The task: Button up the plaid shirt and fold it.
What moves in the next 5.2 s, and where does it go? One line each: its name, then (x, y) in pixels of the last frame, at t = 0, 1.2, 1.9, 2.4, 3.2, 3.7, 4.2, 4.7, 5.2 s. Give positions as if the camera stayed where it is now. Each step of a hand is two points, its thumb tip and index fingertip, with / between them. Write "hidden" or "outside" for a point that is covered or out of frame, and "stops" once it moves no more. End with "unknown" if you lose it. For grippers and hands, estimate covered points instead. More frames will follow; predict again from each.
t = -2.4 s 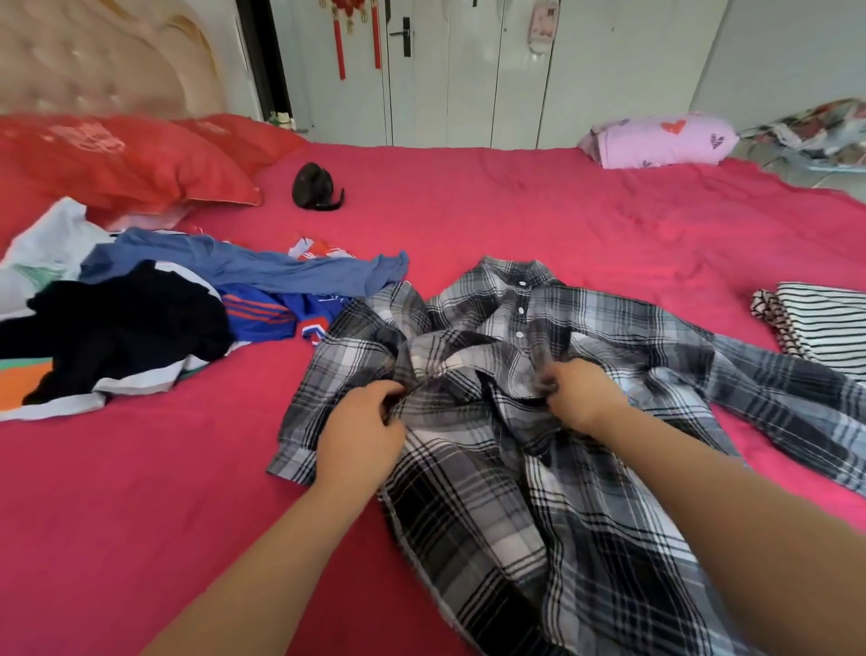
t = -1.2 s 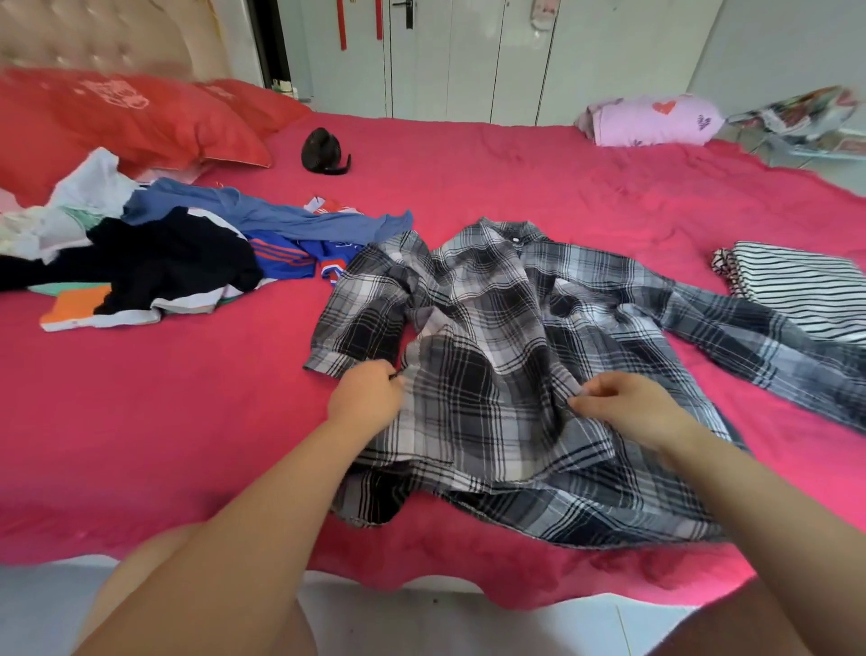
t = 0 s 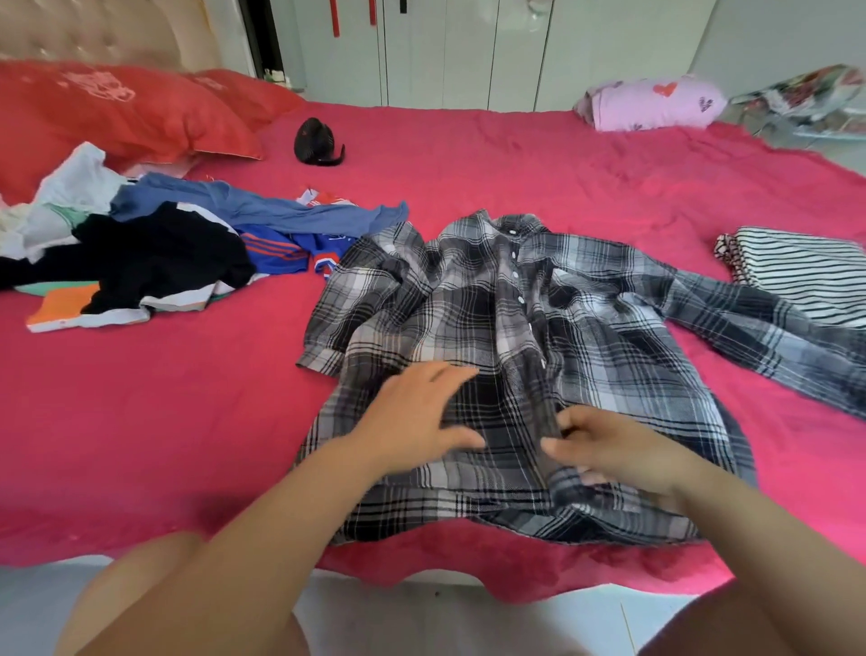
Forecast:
black and grey plaid shirt: (521, 379) (529, 378) (522, 374) (538, 351) (552, 365) (560, 372) (527, 338) (491, 309) (553, 332)
left hand: (488, 435)/(478, 354) (409, 340)/(406, 316) (567, 363)/(563, 330) (734, 346)/(688, 329) (639, 360)/(627, 330) (538, 328)/(533, 294) (349, 324)/(301, 317) (413, 189)/(418, 164) (492, 310)/(496, 316)
right hand: (537, 444)/(546, 449) (685, 371)/(692, 356) (687, 376)/(706, 369) (721, 415)/(734, 413) (717, 399)/(679, 371) (638, 408)/(635, 376) (446, 340)/(444, 308) (452, 172)/(415, 214) (567, 265)/(565, 281)

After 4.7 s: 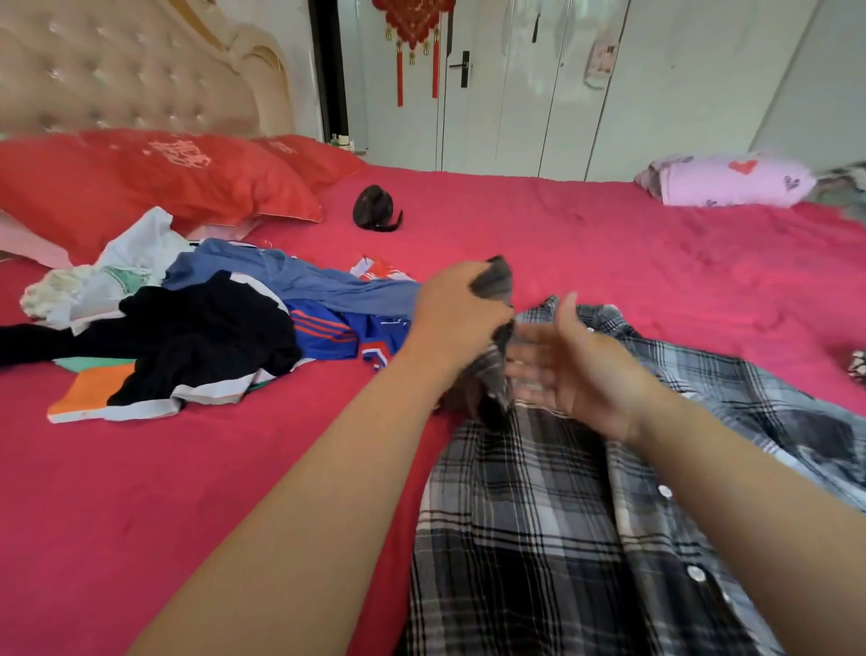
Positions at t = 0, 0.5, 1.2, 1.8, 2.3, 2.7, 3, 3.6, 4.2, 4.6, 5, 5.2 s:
black and grey plaid shirt: (609, 487) (688, 515) (617, 444) (586, 438) (585, 440) (632, 484) (658, 526) (685, 555) (672, 527) (687, 500) (695, 491) (729, 507)
left hand: (505, 308)/(514, 280) (590, 457)/(594, 465) (499, 377)/(494, 371) (467, 404)/(491, 406) (469, 400)/(487, 370) (541, 446)/(542, 393) (613, 552)/(623, 485) (677, 549)/(686, 492) (780, 567)/(745, 501) outside outside outside
right hand: (556, 290)/(503, 336) (714, 427)/(697, 434) (540, 343)/(550, 353) (536, 349)/(520, 338) (501, 362)/(493, 342) (611, 428)/(609, 402) (689, 454)/(687, 446) (733, 484)/(733, 444) (804, 532)/(786, 477) outside outside outside

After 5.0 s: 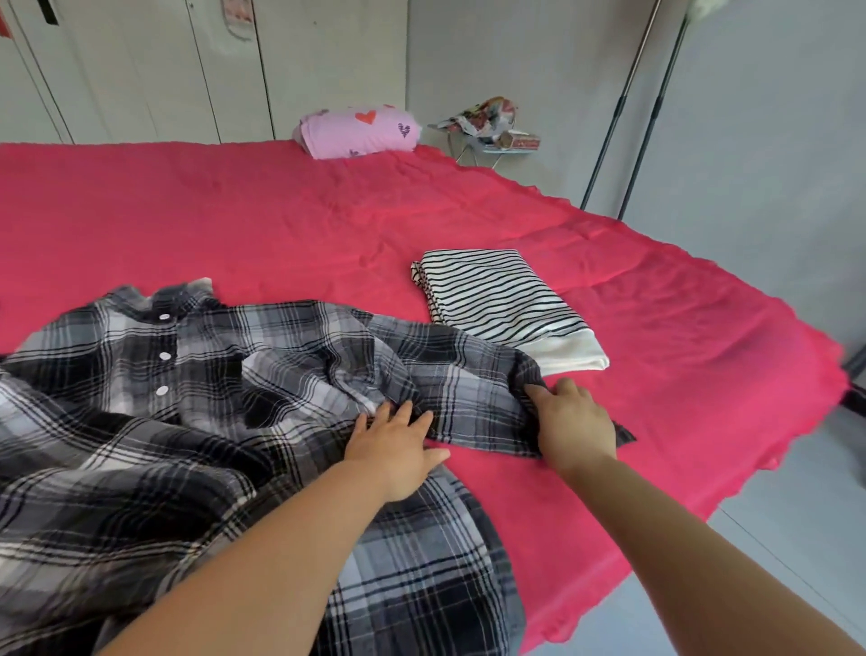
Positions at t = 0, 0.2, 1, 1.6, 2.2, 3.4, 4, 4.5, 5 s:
black and grey plaid shirt: (230, 467) (217, 482) (152, 566) (144, 561) (155, 543) (200, 414) (208, 406) (168, 401) (36, 644)
left hand: (444, 441)/(429, 402) (401, 370)/(390, 356) (103, 450)/(138, 399) outside (55, 515)/(38, 447) (20, 353)/(17, 356) (33, 329)/(37, 329) (13, 288)/(28, 286) outside
right hand: (546, 407)/(528, 380) (483, 379)/(472, 352) (176, 522)/(160, 498) (291, 471)/(277, 425) (289, 412)/(283, 368) (240, 303)/(246, 294) (236, 300)/(253, 294) (195, 269)/(191, 263) (247, 537)/(186, 517)

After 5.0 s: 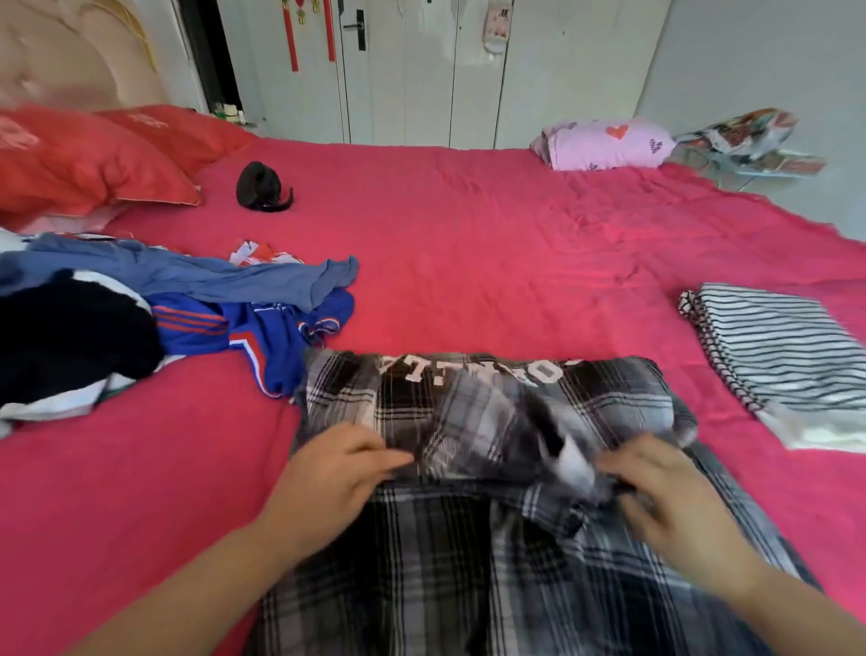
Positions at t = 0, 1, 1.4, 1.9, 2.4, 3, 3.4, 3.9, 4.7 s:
black and grey plaid shirt: (501, 507) (516, 574) (533, 519) (516, 505) (512, 517) (473, 510) (463, 520) (506, 563) (517, 588)
left hand: (395, 463)/(408, 454) (440, 438)/(440, 424) (522, 360)/(512, 369) (543, 372)/(531, 368) (514, 417)/(501, 373) (260, 373)/(267, 359) (319, 415)/(283, 370) (422, 513)/(415, 453) (466, 626)/(496, 569)
right hand: (629, 497)/(585, 464) (625, 479)/(589, 468) (648, 370)/(638, 349) (656, 386)/(667, 391) (611, 434)/(618, 400) (445, 407)/(446, 378) (420, 427)/(421, 389) (435, 518)/(439, 467) (521, 628)/(503, 569)

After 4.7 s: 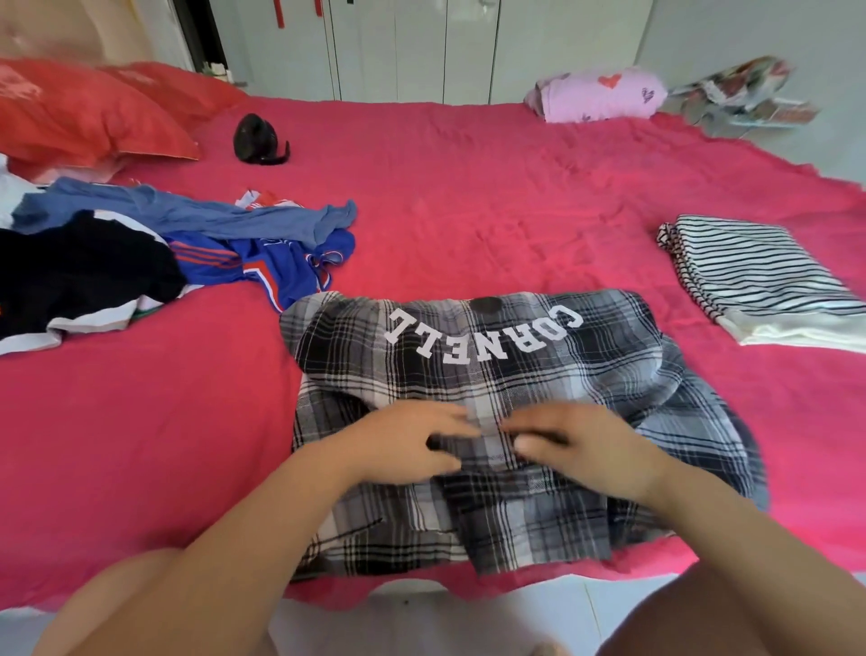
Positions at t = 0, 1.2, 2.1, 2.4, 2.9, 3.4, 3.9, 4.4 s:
black and grey plaid shirt: (501, 426) (562, 405) (471, 367) (397, 408) (393, 423) (398, 398) (407, 405) (406, 426)
left hand: (460, 454)/(484, 420) (648, 358)/(680, 333) (409, 253)/(421, 265) (284, 313)/(309, 307) (369, 363)/(359, 324) (369, 292)/(364, 273) (372, 296)/(364, 271) (363, 336)/(347, 305)
right hand: (503, 444)/(489, 416) (680, 375)/(737, 378) (421, 353)/(431, 289) (297, 447)/(282, 399) (373, 403)/(394, 393) (415, 275)/(404, 259) (424, 292)/(431, 283) (425, 356)/(423, 325)

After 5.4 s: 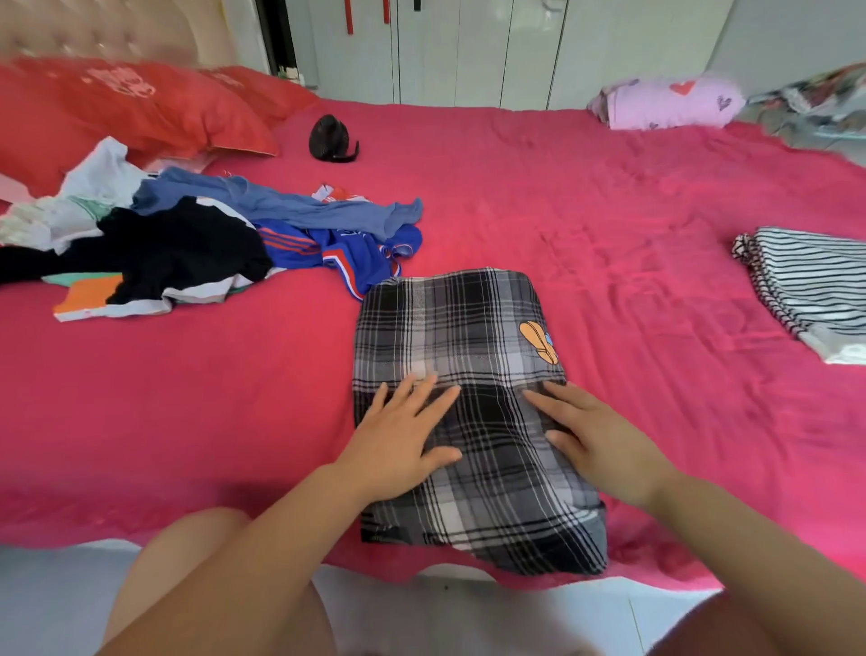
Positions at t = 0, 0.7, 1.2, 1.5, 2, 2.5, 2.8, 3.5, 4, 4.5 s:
black and grey plaid shirt: (471, 413) (465, 414) (465, 394) (468, 398) (467, 301) (470, 321) (468, 323) (468, 322) (465, 342) (467, 332)
left hand: (462, 446)/(459, 376) (435, 524)/(471, 448) (408, 497)/(453, 414) (421, 512)/(470, 438) (397, 254)/(408, 245) (442, 343)/(450, 291) (420, 262)/(417, 266) (465, 285)/(455, 255) (459, 317)/(431, 291) (416, 316)/(385, 297)
right hand: (545, 431)/(524, 384) (569, 498)/(525, 464) (569, 397)/(548, 389) (569, 417)/(545, 413) (528, 250)/(522, 256) (527, 272)/(530, 233) (531, 252)/(534, 259) (481, 286)/(478, 280) (485, 309)/(496, 291) (519, 322)/(543, 293)

